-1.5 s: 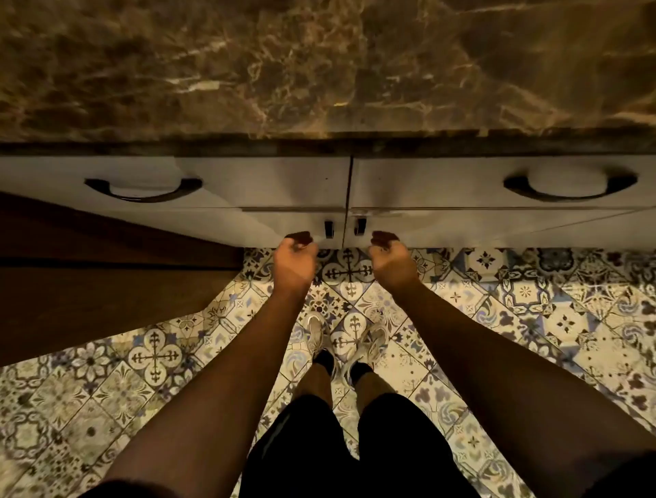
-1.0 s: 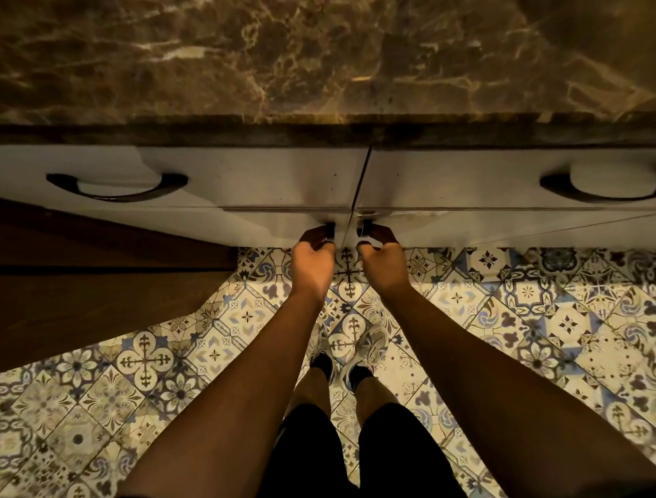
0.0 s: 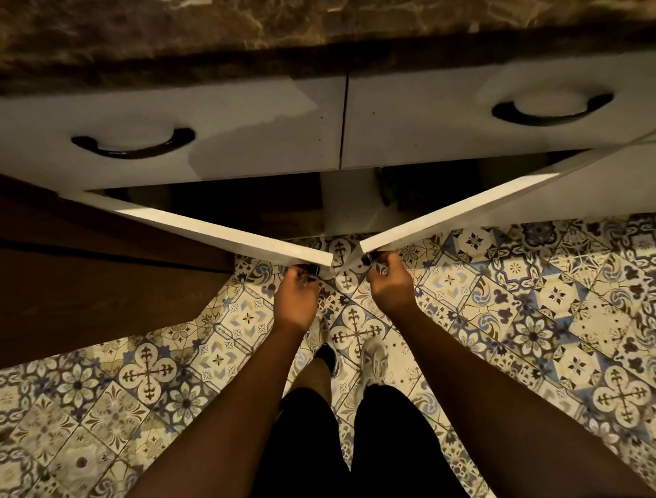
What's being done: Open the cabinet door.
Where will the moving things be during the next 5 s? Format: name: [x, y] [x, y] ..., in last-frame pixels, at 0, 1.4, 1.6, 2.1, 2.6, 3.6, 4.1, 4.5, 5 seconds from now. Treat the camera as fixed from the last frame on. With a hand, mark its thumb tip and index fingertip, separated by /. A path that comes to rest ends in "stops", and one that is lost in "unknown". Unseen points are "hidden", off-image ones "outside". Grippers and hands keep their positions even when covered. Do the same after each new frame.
white cabinet door: [231, 240] [184, 322] [177, 324] [176, 322] [176, 321] [180, 324] [152, 323] [139, 326] [133, 327]
white cabinet door: [466, 214] [501, 271] [507, 264] [514, 258] [520, 254] [519, 267] stops
left hand: [313, 284]/[312, 275] [206, 417]/[192, 420] [199, 423]/[180, 421] unknown
right hand: [370, 272]/[375, 261] [488, 382]/[483, 388] [510, 390]/[517, 390] unknown

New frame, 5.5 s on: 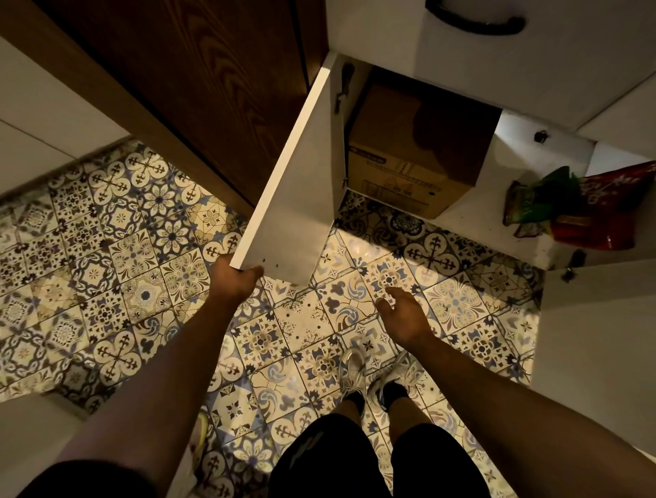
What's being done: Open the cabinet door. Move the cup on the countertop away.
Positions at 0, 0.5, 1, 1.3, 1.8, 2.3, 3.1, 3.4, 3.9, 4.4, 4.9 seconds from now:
white cabinet door: [298, 187] [303, 191] [311, 193] [315, 192] [320, 194] [299, 181] stops
left hand: [264, 269]/[243, 261] [274, 272]/[252, 265] [296, 278]/[276, 268] [308, 278]/[286, 274] [320, 284]/[302, 271] [332, 301]/[307, 299] [459, 341]/[440, 341] [520, 289]/[499, 279] [631, 87]/[623, 83] outside outside
right hand: [379, 300]/[386, 291] [374, 301]/[380, 292] [389, 309]/[396, 301] [400, 312]/[406, 304] [406, 316]/[412, 308] [419, 318]/[422, 311] [521, 366]/[517, 357] [572, 324]/[564, 311] outside outside outside

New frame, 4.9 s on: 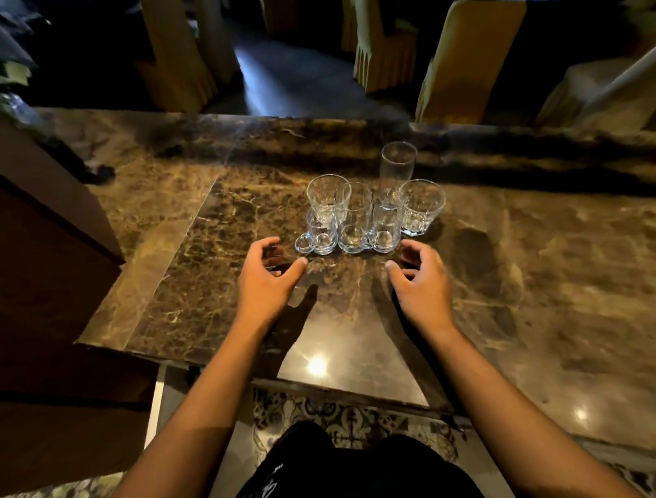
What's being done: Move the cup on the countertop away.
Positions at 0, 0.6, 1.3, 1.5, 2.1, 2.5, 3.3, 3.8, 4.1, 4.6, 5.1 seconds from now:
small glass mug with handle: [322, 231] [322, 227] [320, 227] [318, 232] [278, 255] [217, 266] [166, 273] stops
small glass mug with handle: [385, 228] [386, 225] [388, 228] [390, 236] [341, 267] [272, 277] [207, 275] stops
left hand: [305, 258]/[282, 238] [328, 240]/[305, 215] [330, 240]/[314, 216] [329, 244]/[313, 221] [289, 267]/[270, 247] [230, 278]/[208, 259] [182, 284]/[156, 265] [184, 290]/[157, 267] [187, 293]/[158, 268] [205, 347]/[202, 333] [326, 275]/[313, 255]
right hand: [389, 259]/[401, 239] [379, 241]/[403, 219] [376, 240]/[402, 221] [378, 247]/[405, 228] [330, 284]/[347, 257] [266, 296]/[277, 266] [203, 295]/[212, 265] [197, 295]/[207, 264] [200, 300]/[210, 262] [276, 304]/[276, 287] [386, 274]/[390, 254]

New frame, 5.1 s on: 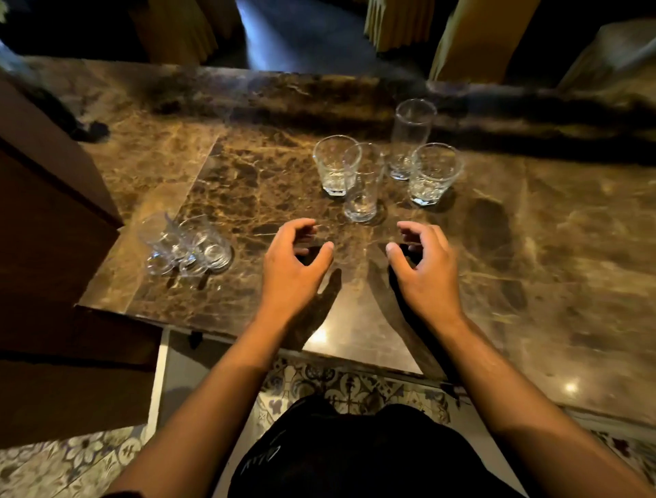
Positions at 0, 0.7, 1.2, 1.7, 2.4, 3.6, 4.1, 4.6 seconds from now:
short faceted glass tumbler: [337, 164] [337, 164] [334, 161] [320, 171] [284, 237] [240, 250] stops
short faceted glass tumbler: [434, 174] [434, 174] [432, 174] [433, 192] [366, 239] [294, 258] stops
left hand: [330, 244]/[316, 222] [340, 185]/[309, 150] [347, 183]/[322, 141] [336, 193]/[304, 155] [303, 260]/[262, 219] [258, 270]/[212, 246] [258, 269]/[212, 248] [259, 301]/[246, 300]
right hand: [393, 244]/[398, 223] [416, 200]/[458, 172] [411, 192]/[452, 159] [408, 212]/[449, 180] [349, 265]/[379, 220] [280, 289]/[303, 235] [278, 288]/[300, 234] [320, 282]/[328, 245]

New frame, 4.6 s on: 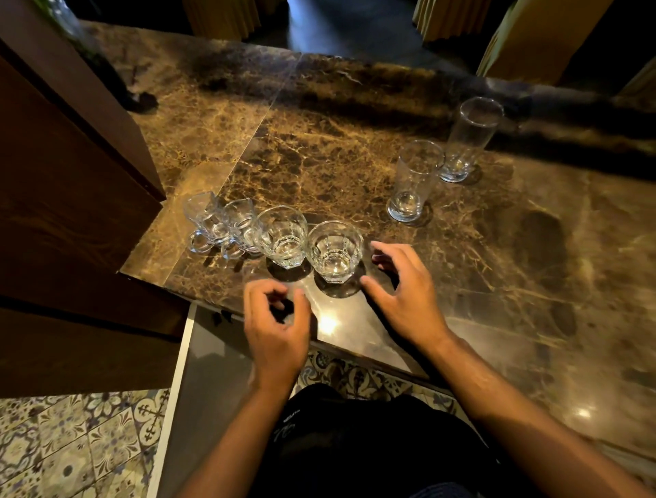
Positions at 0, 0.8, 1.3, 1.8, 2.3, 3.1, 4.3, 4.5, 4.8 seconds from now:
tall clear glass: [414, 181] [414, 181] [414, 181] [412, 174] [426, 212] [412, 261] [380, 265] stops
tall clear glass: [469, 140] [469, 140] [469, 140] [469, 140] [494, 189] [481, 269] [435, 281] [431, 279] [429, 277]
left hand: [299, 291]/[287, 289] [447, 235]/[401, 194] [438, 187]/[389, 161] [436, 185]/[405, 167] [449, 228]/[417, 205] [425, 290]/[397, 255] [390, 300]/[364, 274] [389, 297]/[362, 272] [388, 295]/[363, 268]
right hand: [360, 279]/[371, 242] [468, 225]/[504, 196] [448, 166]/[490, 133] [450, 160]/[479, 133] [470, 210]/[501, 183] [454, 290]/[493, 260] [423, 311]/[447, 268] [419, 310]/[444, 267] [416, 308]/[441, 266]

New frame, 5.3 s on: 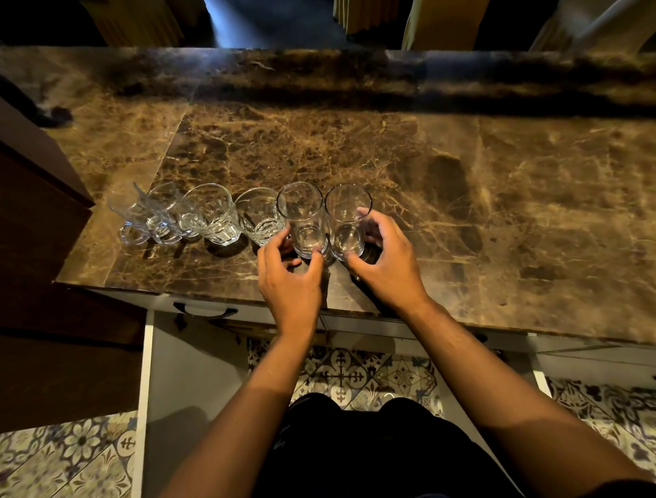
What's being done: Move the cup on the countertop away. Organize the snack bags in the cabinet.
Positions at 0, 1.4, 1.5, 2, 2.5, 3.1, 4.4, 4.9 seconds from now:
left hand: [318, 245]/[289, 224] [327, 434]/[320, 409] [326, 446]/[318, 416] [341, 460]/[330, 431] [351, 456]/[340, 432] [353, 418]/[343, 400] unknown
right hand: [344, 251]/[357, 212] [356, 452]/[367, 419] [357, 467]/[369, 433] [386, 475]/[395, 442] [403, 463]/[410, 433] [402, 435]/[413, 417] unknown

